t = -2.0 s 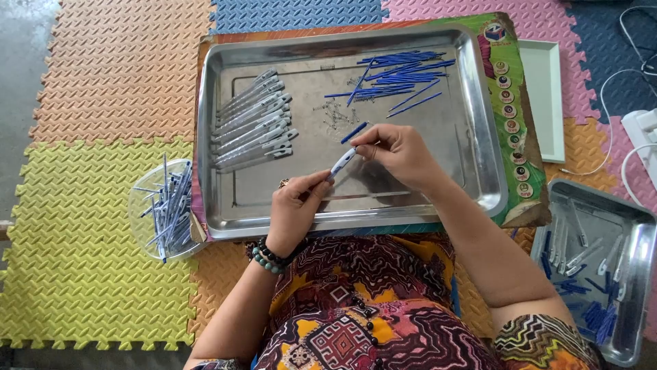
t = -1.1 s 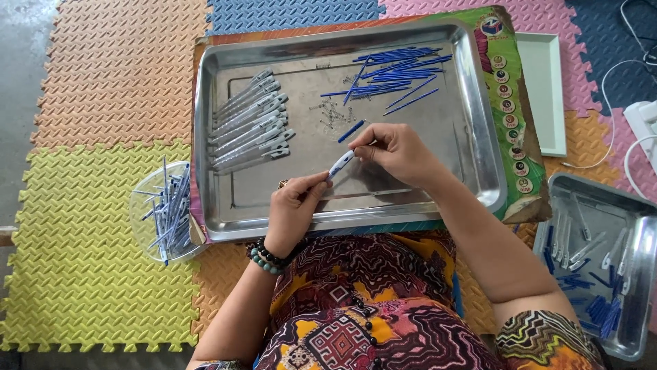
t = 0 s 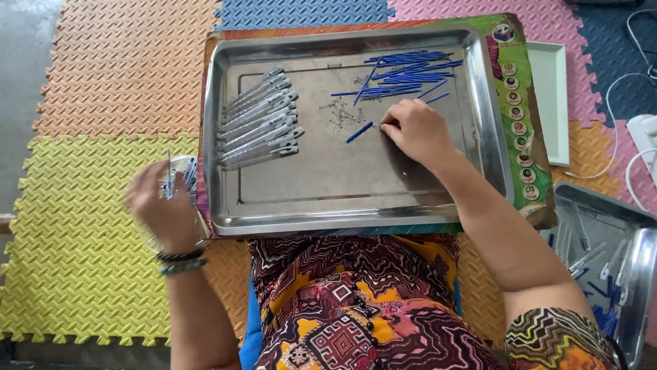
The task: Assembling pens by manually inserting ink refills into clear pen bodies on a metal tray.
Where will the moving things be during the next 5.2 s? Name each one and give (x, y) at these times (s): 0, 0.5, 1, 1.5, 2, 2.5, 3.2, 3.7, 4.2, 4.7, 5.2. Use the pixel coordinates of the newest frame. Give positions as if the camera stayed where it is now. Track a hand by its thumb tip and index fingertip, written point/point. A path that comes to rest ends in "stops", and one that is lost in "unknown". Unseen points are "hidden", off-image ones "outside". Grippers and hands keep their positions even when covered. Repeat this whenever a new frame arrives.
clear pen body with white clip: (263, 157) (267, 162) (327, 168) (336, 170) (329, 166) (334, 168) (334, 169) (327, 165) (333, 167) (337, 169) (339, 169)
thin blue ink refill: (435, 99) (435, 99) (435, 99) (435, 99) (416, 110) (379, 125) (361, 138) hidden hidden hidden hidden
left hand: (177, 171)/(169, 159) (259, 169)/(260, 159) (319, 181)/(323, 169) (326, 182)/(330, 169) (323, 179)/(325, 164) (325, 182)/(329, 167) (323, 182)/(329, 168) (317, 180)/(323, 165) (321, 182)/(327, 168) (323, 184)/(331, 170) (323, 185)/(332, 172)
right hand: (386, 126)/(386, 124) (389, 114)/(388, 113) (368, 124)/(369, 120) (355, 144)/(352, 142) (426, 106)/(425, 102) (381, 115)/(378, 115) (364, 128)/(353, 119) (367, 124)/(362, 121) (369, 129)/(364, 125) (367, 135)/(372, 128) (362, 143)/(362, 140)

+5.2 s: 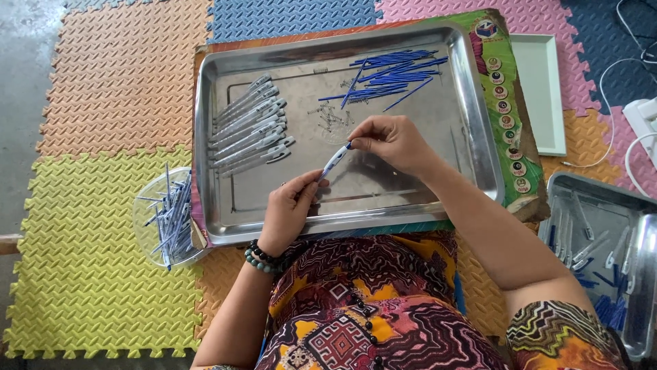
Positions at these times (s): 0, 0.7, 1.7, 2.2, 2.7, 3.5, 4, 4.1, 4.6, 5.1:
small steel tray: (598, 262) (598, 262) (571, 241) (643, 232) (596, 101) (447, 55) (405, 37) (389, 37) (563, 14) (620, 24)
left hand: (315, 186)/(323, 173) (306, 190)/(311, 177) (134, 247)/(134, 241) (162, 229)/(167, 218) (182, 231)/(177, 230) (176, 236)/(176, 229) (183, 229)/(178, 229) (184, 227)/(178, 229) (187, 230)/(180, 230) (190, 231)/(183, 233)
right hand: (351, 143)/(351, 140) (349, 143)/(350, 131) (550, 312)/(565, 305) outside/(652, 298) outside/(653, 123) (527, 62)/(520, 79) (496, 87)/(516, 91) (493, 99)/(508, 94) outside outside

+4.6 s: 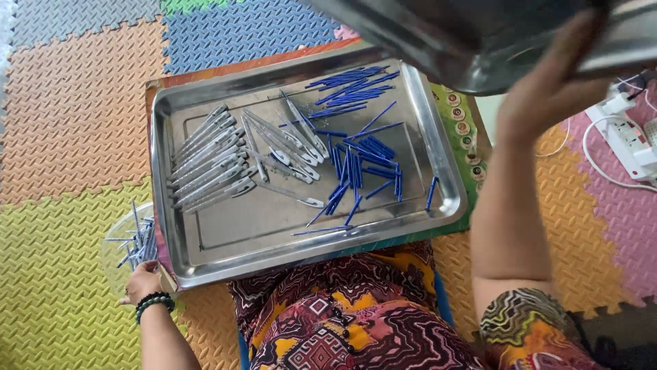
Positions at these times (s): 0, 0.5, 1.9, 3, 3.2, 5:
small steel tray: (488, 31) (556, 26) outside outside outside hidden
pale green tray: (490, 115) (490, 115) (490, 115) (490, 115) (440, 34) (446, 174)
left hand: (165, 258)/(158, 259) (169, 259)/(162, 262) (161, 264)/(158, 269) (137, 260)/(136, 263) (135, 242)/(132, 260) (132, 283)/(136, 274)
right hand: (583, 24)/(606, 13) (599, 82)/(604, 75) (477, 18)/(476, 15) (482, 130)/(480, 133) (493, 138)/(497, 138) (542, 117)/(530, 123)

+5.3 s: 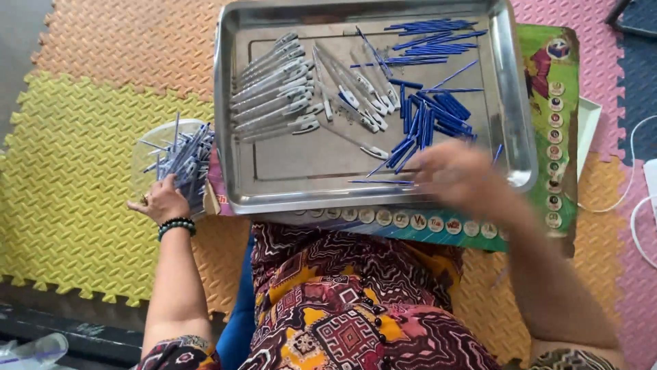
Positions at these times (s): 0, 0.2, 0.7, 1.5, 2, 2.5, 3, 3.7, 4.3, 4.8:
thin blue ink refill: hidden hidden hidden hidden hidden hidden (434, 105) (457, 94) (412, 111) hidden
short blue pen plunger: hidden hidden hidden hidden hidden hidden (428, 118) (428, 118) (428, 118) (427, 105)
left hand: (170, 183)/(173, 173) (177, 183)/(177, 172) (182, 179)/(178, 169) (368, 173)/(369, 174) (391, 154)/(397, 136) (388, 159)/(396, 141) (380, 145)/(386, 122) (384, 161)/(394, 143) (383, 158)/(395, 137) (382, 154)/(390, 132)
right hand: (438, 179)/(428, 152) (383, 198)/(384, 187) (387, 233)/(385, 221) (421, 106)/(427, 102) (434, 92)/(437, 87) (420, 116)/(420, 109) (460, 120)/(461, 116) (476, 82)/(495, 59) (430, 109)/(428, 104) (442, 103)/(438, 98)

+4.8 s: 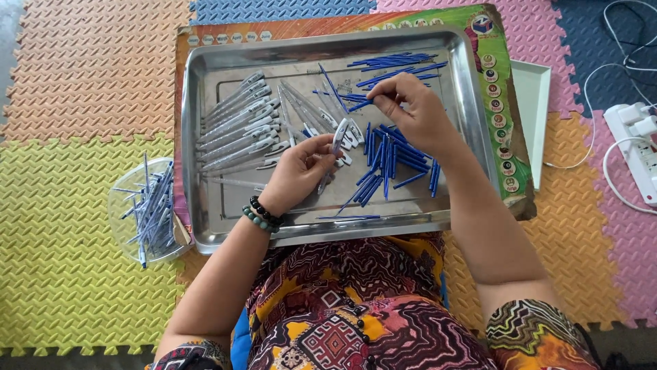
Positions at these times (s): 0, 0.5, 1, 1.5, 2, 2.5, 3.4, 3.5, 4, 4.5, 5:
clear pen body with white clip: (333, 152) (334, 148) (337, 148) (337, 147) (336, 148) (295, 133) hidden hidden hidden hidden hidden
clear pen body with white clip: (238, 183) (238, 183) (238, 183) (238, 183) (238, 183) (238, 183) (238, 183) (263, 188) (325, 153) (332, 166) (329, 171)
short blue pen plunger: (360, 105) (362, 111) (363, 116) (361, 120) hidden hidden hidden hidden hidden hidden hidden
left hand: (333, 160)/(337, 137) (330, 159)/(336, 137) (331, 162)/(339, 140) (331, 159)/(340, 139) (331, 159)/(338, 140) (288, 148)/(294, 127) (215, 187)/(219, 177) (260, 194)/(269, 181) (307, 151)/(309, 132) (313, 145)/(316, 133) (317, 148)/(320, 138)
right hand: (375, 100)/(371, 97) (378, 103)/(369, 102) (371, 110)/(373, 96) (367, 115)/(368, 108) (361, 123)/(359, 122) (371, 108)/(370, 104) (362, 115)/(357, 107) (361, 112)/(354, 104) (338, 133)/(326, 127) (340, 138)/(327, 130) (337, 143)/(332, 140)

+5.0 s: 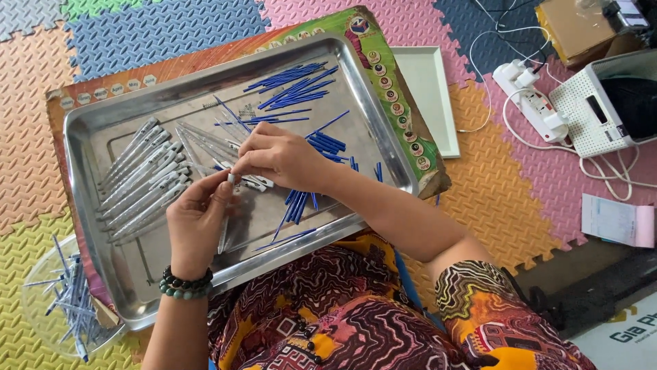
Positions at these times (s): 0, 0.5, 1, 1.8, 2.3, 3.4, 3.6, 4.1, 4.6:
clear pen body with white clip: (226, 211) (218, 208) (219, 211) (197, 215) (210, 216) (207, 198) (204, 196) (230, 216) (228, 219)
thin blue ink refill: hidden hidden hidden (280, 204) (243, 162) (199, 150) (197, 165) hidden hidden
short blue pen plunger: hidden hidden hidden hidden hidden (285, 172) (284, 167) (250, 155) (251, 150)
left hand: (224, 184)/(226, 172) (218, 188)/(226, 175) (222, 188)/(230, 175) (206, 183)/(205, 162) (224, 189)/(228, 169) (213, 187)/(209, 159) (206, 186)/(200, 157) (239, 196)/(238, 168) (233, 193)/(229, 162)
right hand: (241, 173)/(234, 172) (236, 171)/(236, 169) (235, 174)/(232, 171) (268, 200)/(273, 191) (252, 156)/(244, 155) (294, 173)/(290, 165) (291, 163)/(289, 162) (257, 137)/(254, 133) (257, 130)/(252, 125)

